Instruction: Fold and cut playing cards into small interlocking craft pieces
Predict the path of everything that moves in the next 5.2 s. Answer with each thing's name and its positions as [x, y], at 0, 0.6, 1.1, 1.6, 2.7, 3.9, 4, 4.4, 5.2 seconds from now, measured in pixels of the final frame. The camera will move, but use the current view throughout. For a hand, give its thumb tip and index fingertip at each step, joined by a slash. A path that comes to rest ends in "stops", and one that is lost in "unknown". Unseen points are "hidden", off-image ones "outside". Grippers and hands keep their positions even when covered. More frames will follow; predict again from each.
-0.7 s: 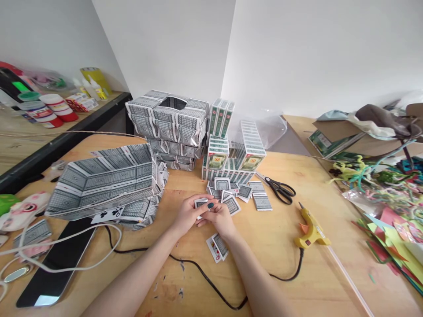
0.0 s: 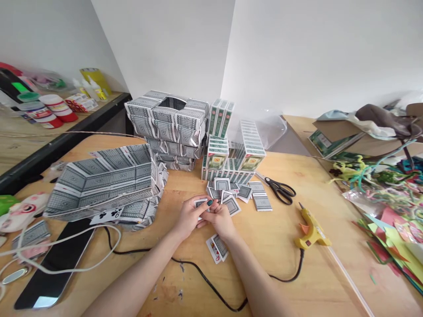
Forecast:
folded playing card piece: [202, 205] [201, 205] [200, 205] [199, 206] [202, 201] [207, 199] [209, 198] [209, 200] [209, 205]
left hand: [211, 203]/[211, 199] [211, 203]/[211, 200] [210, 203]/[209, 200] [207, 200]/[207, 199] [206, 198]/[209, 195] [201, 196]/[201, 201] [204, 200]/[203, 203] [204, 204]/[203, 210] [207, 204]/[207, 211]
right hand: [199, 213]/[200, 216] [198, 214]/[197, 212] [198, 213]/[196, 212] [202, 211]/[194, 216] [208, 201]/[199, 206] [213, 199]/[207, 204] [214, 198]/[208, 204] [213, 198]/[207, 207] [215, 201]/[215, 219]

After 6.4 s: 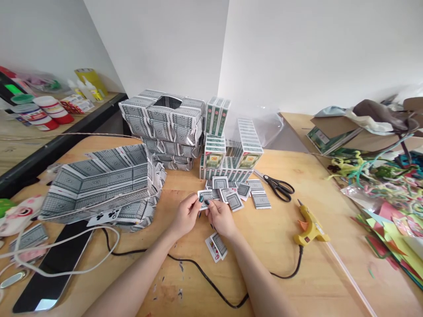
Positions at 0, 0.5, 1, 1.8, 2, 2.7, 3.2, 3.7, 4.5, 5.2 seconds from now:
folded playing card piece: [205, 199] [198, 203] [198, 204] [198, 203] [199, 207] stops
left hand: [202, 201]/[201, 209] [207, 205]/[204, 201] [205, 205]/[198, 206] [202, 201]/[202, 202] [201, 200]/[203, 201] [198, 199]/[201, 198] [199, 199]/[198, 206] stops
right hand: [209, 199]/[208, 215] [203, 208]/[204, 221] [202, 210]/[202, 222] [201, 207]/[202, 221] [203, 206]/[201, 219] [204, 201]/[201, 207] stops

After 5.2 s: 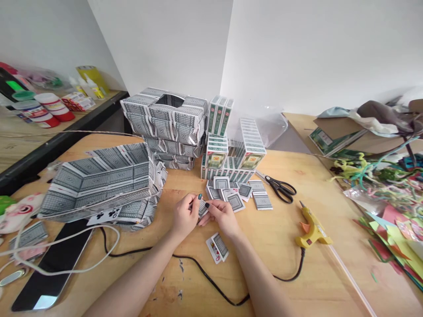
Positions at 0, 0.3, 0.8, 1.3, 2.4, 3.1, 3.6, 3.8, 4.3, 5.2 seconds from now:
folded playing card piece: [202, 208] [200, 208] [208, 209] [203, 191] [202, 195] [200, 190] [200, 189] [201, 190] stops
folded gray card square: [221, 182] [221, 182] [221, 182] [221, 182] [221, 182] [217, 186] [210, 188] [210, 190] hidden hidden
folded gray card square: [235, 202] [235, 202] [235, 202] [235, 202] [203, 205] [187, 212] stops
left hand: [198, 200]/[200, 204] [195, 196]/[197, 203] [202, 200]/[197, 211] [198, 194]/[196, 193] [199, 195]/[200, 194] [198, 195]/[197, 193] [196, 192]/[196, 190] [196, 191]/[197, 192] [199, 196]/[201, 196] [199, 196]/[205, 190]
right hand: [207, 204]/[200, 207] [207, 206]/[199, 209] [214, 201]/[211, 209] [246, 200]/[248, 195] [218, 196]/[216, 196] [221, 186]/[226, 185] [211, 193]/[211, 194] [210, 195]/[208, 197] [208, 198]/[205, 199] [208, 202]/[201, 198]

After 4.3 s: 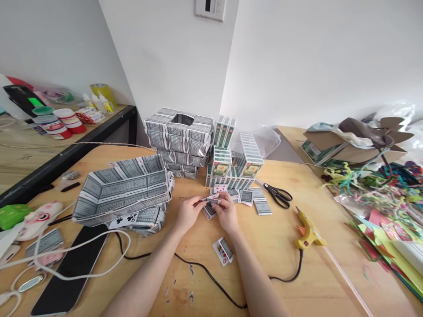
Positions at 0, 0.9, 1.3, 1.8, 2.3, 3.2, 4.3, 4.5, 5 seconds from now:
folded playing card piece: [210, 200] [210, 198] [214, 199] [210, 199] [212, 198] [220, 197] [221, 194] [221, 194] [218, 197]
left hand: [206, 202]/[207, 202] [205, 202]/[211, 197] [206, 209]/[217, 201] [200, 202]/[199, 200] [206, 211]/[210, 192] [209, 213]/[220, 202] [215, 215]/[222, 204] [215, 213]/[220, 200] [211, 203]/[213, 200]
right hand: [214, 204]/[211, 205] [214, 207]/[207, 204] [229, 197]/[226, 202] [215, 202]/[217, 211] unknown

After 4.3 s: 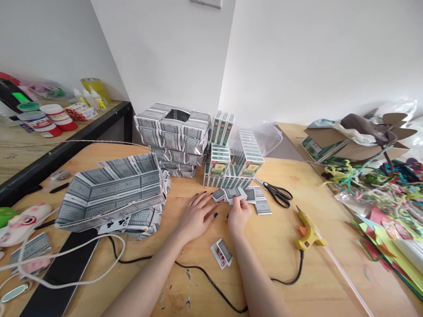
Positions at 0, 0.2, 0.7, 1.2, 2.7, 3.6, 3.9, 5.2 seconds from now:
folded playing card piece: [219, 195] [219, 195] [216, 197] [204, 208] [209, 203] [250, 207] [240, 228] [253, 230]
folded card with red picture face: [221, 254] [221, 254] [221, 254] [221, 254] [221, 254] [231, 251] [222, 218] hidden
left hand: [213, 216]/[220, 205] [213, 214]/[218, 200] [208, 204]/[211, 201] [201, 198]/[203, 193] [202, 205]/[210, 198] [231, 246]/[241, 246] [222, 221]/[225, 214] [249, 212]/[252, 211]
right hand: [236, 201]/[236, 208] [234, 202]/[235, 210] [219, 200]/[216, 206] [207, 211]/[210, 222] [209, 208]/[206, 204] [252, 213]/[256, 226] [244, 231]/[247, 246] [258, 231]/[256, 238]

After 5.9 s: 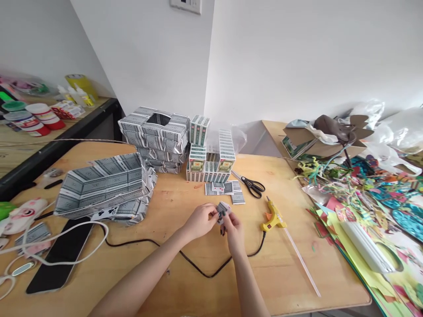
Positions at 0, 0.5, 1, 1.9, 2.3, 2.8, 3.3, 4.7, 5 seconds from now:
folded playing card piece: [223, 211] [222, 213] [210, 212] [220, 221] [218, 221] [224, 213] [210, 217] [201, 210] [198, 208]
left hand: [218, 215]/[218, 220] [213, 188]/[216, 190] [198, 211]/[203, 210] [220, 205]/[230, 198] [230, 191]/[235, 190] [210, 203]/[220, 202] [203, 212]/[213, 206] [197, 208]/[200, 203] [195, 205]/[195, 196]
right hand: [227, 213]/[223, 221] [225, 214]/[226, 225] [213, 209]/[215, 217] [222, 219]/[223, 227] [222, 219]/[222, 226] [227, 212]/[228, 221] [214, 214]/[216, 221] [202, 216]/[201, 208] [199, 217]/[199, 205]

